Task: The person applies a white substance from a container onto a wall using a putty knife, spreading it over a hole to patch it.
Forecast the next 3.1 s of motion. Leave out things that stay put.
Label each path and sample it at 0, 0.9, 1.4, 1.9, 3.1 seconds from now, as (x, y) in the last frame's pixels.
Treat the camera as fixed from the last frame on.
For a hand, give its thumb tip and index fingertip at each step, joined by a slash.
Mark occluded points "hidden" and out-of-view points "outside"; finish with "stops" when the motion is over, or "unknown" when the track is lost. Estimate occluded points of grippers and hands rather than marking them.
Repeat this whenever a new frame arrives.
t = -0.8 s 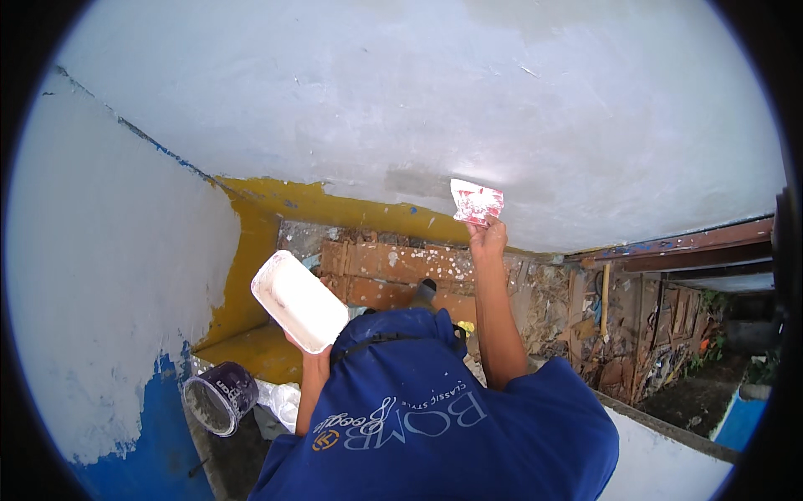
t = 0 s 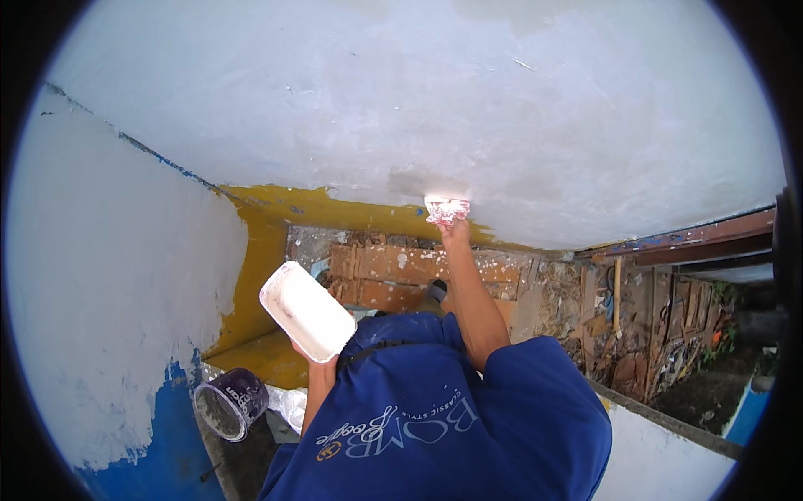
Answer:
white rectangular plastic putty container: (307, 312) (314, 308) (318, 306) (330, 299) (305, 311)
red putty knife smeared with white: (448, 209) (451, 204) (460, 192) (362, 278) (290, 324)
right hand: (457, 214)/(455, 207) (459, 210)/(457, 203) (473, 202)/(473, 196) (376, 269)/(372, 256) (303, 329)/(292, 315)

